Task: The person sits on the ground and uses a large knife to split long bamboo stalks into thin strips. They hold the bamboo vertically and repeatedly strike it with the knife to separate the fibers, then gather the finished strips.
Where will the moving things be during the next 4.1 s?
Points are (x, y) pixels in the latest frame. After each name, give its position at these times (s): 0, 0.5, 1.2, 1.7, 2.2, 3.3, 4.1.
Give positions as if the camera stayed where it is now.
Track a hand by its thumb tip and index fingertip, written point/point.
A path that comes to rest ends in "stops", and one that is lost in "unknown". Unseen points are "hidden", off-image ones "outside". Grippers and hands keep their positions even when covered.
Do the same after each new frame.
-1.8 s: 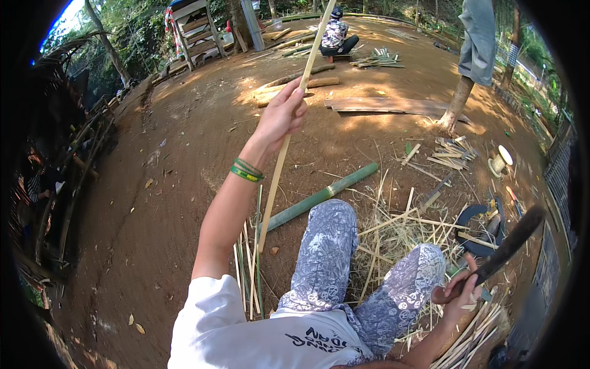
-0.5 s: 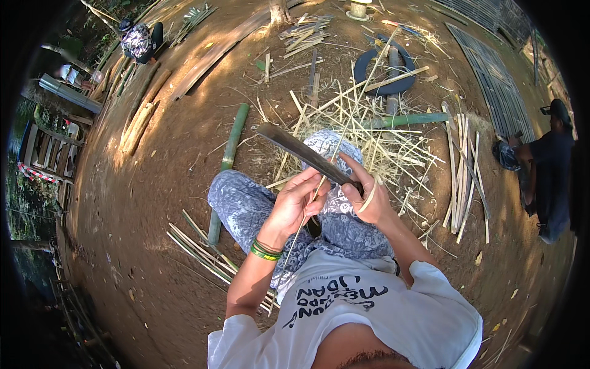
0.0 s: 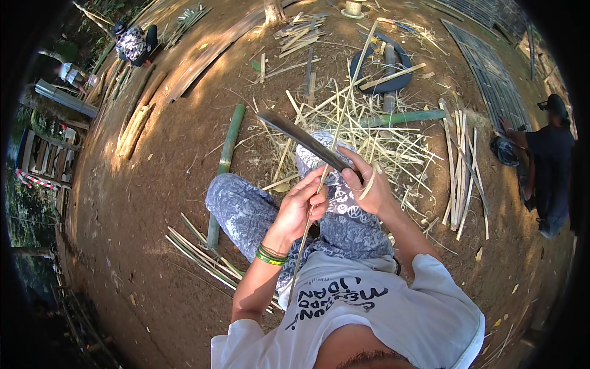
large knife with wooden handle: (318, 149) (277, 165) (263, 140) (319, 54) (261, 145) (413, 27) (254, 131)
long thin bamboo strip: (327, 169) (304, 139) (290, 110) (278, 129) (290, 112) (225, 142) (266, 111)
left hand: (316, 180)/(328, 167) (296, 167)/(299, 141) (284, 147)/(296, 125) (272, 159)/(277, 133) (286, 148)/(284, 117) (222, 161)/(224, 135) (258, 138)/(270, 141)
right hand: (340, 170)/(342, 152) (302, 179)/(314, 125) (290, 156)/(300, 101) (341, 81)/(347, 68) (291, 157)/(297, 108) (414, 44)/(399, 56) (277, 141)/(290, 103)

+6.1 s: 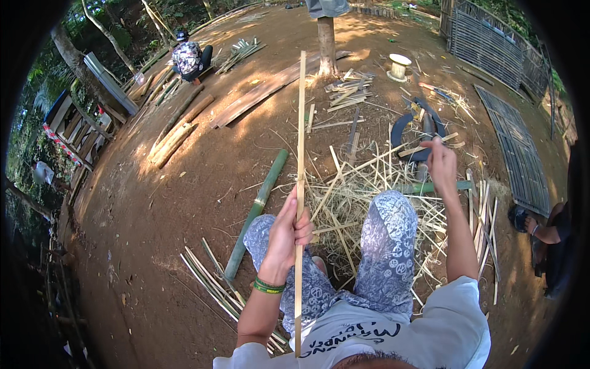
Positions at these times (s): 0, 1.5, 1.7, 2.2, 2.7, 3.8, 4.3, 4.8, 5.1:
large knife with wooden handle: (432, 127) (386, 147) (371, 193) (359, 224) (359, 234) (372, 218) (365, 214) (460, 184) (380, 226)
long thin bamboo strip: (301, 189) (344, 156) (361, 204) (368, 233) (372, 232) (353, 217) (378, 225) (363, 226) (376, 237)
left hand: (295, 199)/(300, 181) (342, 158)/(349, 147) (361, 201)/(368, 192) (368, 235)/(373, 219) (367, 243)/(373, 230) (349, 220)/(357, 212) (374, 230)/(377, 236) (357, 237)/(361, 221) (370, 243)/(378, 233)
right hand: (434, 138)/(425, 144) (403, 169)/(408, 159) (390, 212)/(401, 190) (373, 239)/(391, 210) (371, 249)/(391, 215) (384, 235)/(402, 208) (376, 230)/(393, 204) (458, 208)/(449, 207) (393, 243)/(401, 224)

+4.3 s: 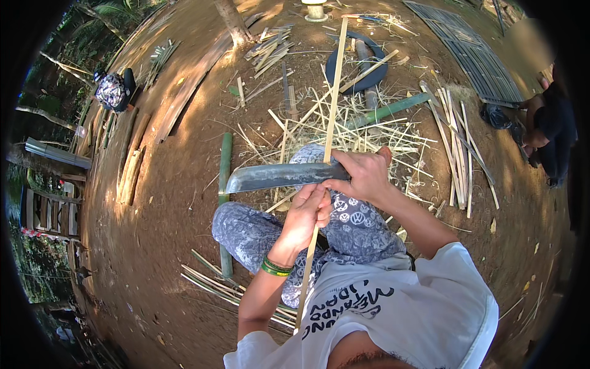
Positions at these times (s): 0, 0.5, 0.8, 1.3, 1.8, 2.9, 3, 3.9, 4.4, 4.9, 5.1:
large knife with wooden handle: (306, 173) (410, 102) (330, 178) (317, 185) (326, 191) (315, 189) (315, 188) (358, 126) (320, 183) stops
long thin bamboo strip: (324, 180) (312, 184) (330, 191) (325, 186) (335, 183) (326, 196) (325, 202) (322, 250) (329, 193) (325, 215) (322, 223)
left hand: (321, 187)/(327, 191) (308, 200)/(309, 180) (325, 200)/(330, 186) (322, 195)/(328, 183) (334, 199)/(333, 177) (323, 203)/(332, 193) (322, 210)/(328, 194) (317, 265)/(321, 244) (327, 198)/(336, 195) (323, 225)/(324, 204) (320, 236)/(320, 215)
right hand: (324, 185)/(333, 150) (415, 128)/(407, 129) (351, 191)/(355, 167) (335, 198)/(341, 159) (343, 202)/(344, 163) (334, 203)/(343, 157) (335, 199)/(346, 154) (371, 160)/(377, 142) (338, 197)/(349, 153) stops

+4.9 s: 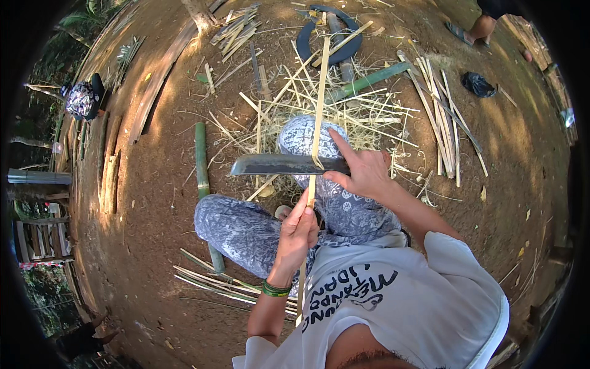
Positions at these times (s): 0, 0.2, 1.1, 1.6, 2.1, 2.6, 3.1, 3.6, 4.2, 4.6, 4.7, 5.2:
large knife with wooden handle: (304, 165) (304, 165) (308, 173) (358, 93) (291, 72) outside (231, 38) (266, 36) (302, 147) (297, 153) (298, 156) (301, 163)
long thin bamboo strip: (311, 198) (309, 207) (303, 263) (297, 275) (297, 262) (272, 276) (276, 261) (264, 258) (306, 193) (306, 199) (303, 199) (305, 216)
left hand: (310, 209)/(308, 187) (308, 222)/(306, 199) (301, 288)/(299, 268) (297, 305)/(295, 287) (295, 300)/(293, 280) (279, 306)/(278, 288) (282, 290)/(283, 270) (278, 287)/(264, 261) (309, 183)/(312, 164) (308, 189)/(309, 170) (308, 194)/(309, 174) (307, 220)/(309, 199)
right hand: (325, 181)/(334, 129) (324, 179)/(335, 130) (328, 182)/(343, 132) (359, 141)/(358, 130) (306, 115)/(311, 112) outside (236, 91)/(244, 97) (252, 71)/(252, 81) (324, 159)/(331, 126) (320, 164)/(326, 121) (321, 166)/(327, 122) (324, 172)/(332, 124)

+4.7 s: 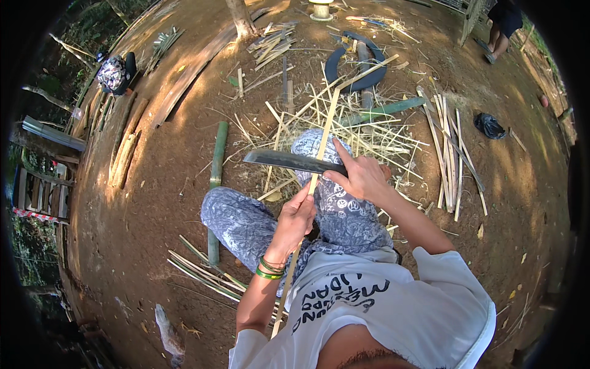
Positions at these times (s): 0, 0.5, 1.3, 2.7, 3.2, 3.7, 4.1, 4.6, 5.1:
large knife with wooden handle: (309, 164) (311, 171) (322, 160) (367, 64) (382, 69) (421, 63) (397, 52) (357, 3) (347, 15)
long thin bamboo strip: (307, 203) (306, 218) (295, 253) (268, 236) (264, 199) (285, 202) (222, 154) (204, 122) (187, 109)
left hand: (312, 198)/(316, 182) (307, 222)/(312, 204) (291, 273)/(295, 257) (264, 252)/(260, 237) (266, 213)/(261, 205) (246, 252)/(250, 246) (182, 213)/(182, 220) (159, 183)/(155, 188) (140, 180)/(135, 191)
right hand: (328, 176)/(340, 139) (329, 182)/(343, 141) (339, 174)/(358, 141) (355, 94)/(351, 103) (347, 107)/(351, 96) (397, 72)/(398, 66) (364, 67)/(367, 64) (335, 27)/(342, 25) (333, 28)/(336, 29)

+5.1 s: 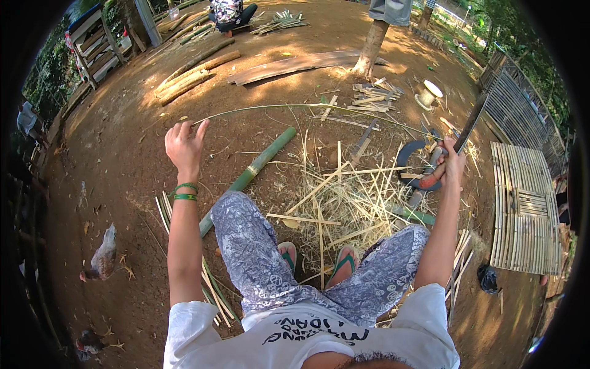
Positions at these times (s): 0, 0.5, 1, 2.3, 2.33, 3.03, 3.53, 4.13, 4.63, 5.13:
large knife with wooden handle: (464, 136) (454, 161) (457, 164) (401, 121) (402, 120) (402, 129) (426, 138) (444, 116) (402, 97) (337, 132)
long thin bamboo strip: (304, 105) (343, 94) (357, 98) (356, 134) (356, 133) (343, 132) (327, 125) (328, 123) (315, 107) (350, 125)
left hand: (208, 122)/(194, 126) (249, 105)/(234, 108) (250, 110)/(239, 116) (348, 141)/(352, 139) (347, 141)/(351, 138) (336, 138)/(335, 133) (327, 131)/(324, 125) (327, 128)/(326, 121) (313, 117)/(316, 102) (337, 148)/(344, 144)
right hand: (448, 138)/(447, 139) (448, 146)/(447, 146) (450, 155)/(448, 155) (375, 123)/(382, 126) (372, 122)/(380, 125) (376, 128)/(385, 128) (408, 129)/(413, 131) (433, 127)/(421, 128) (402, 127)/(391, 122) (350, 154)/(366, 134)

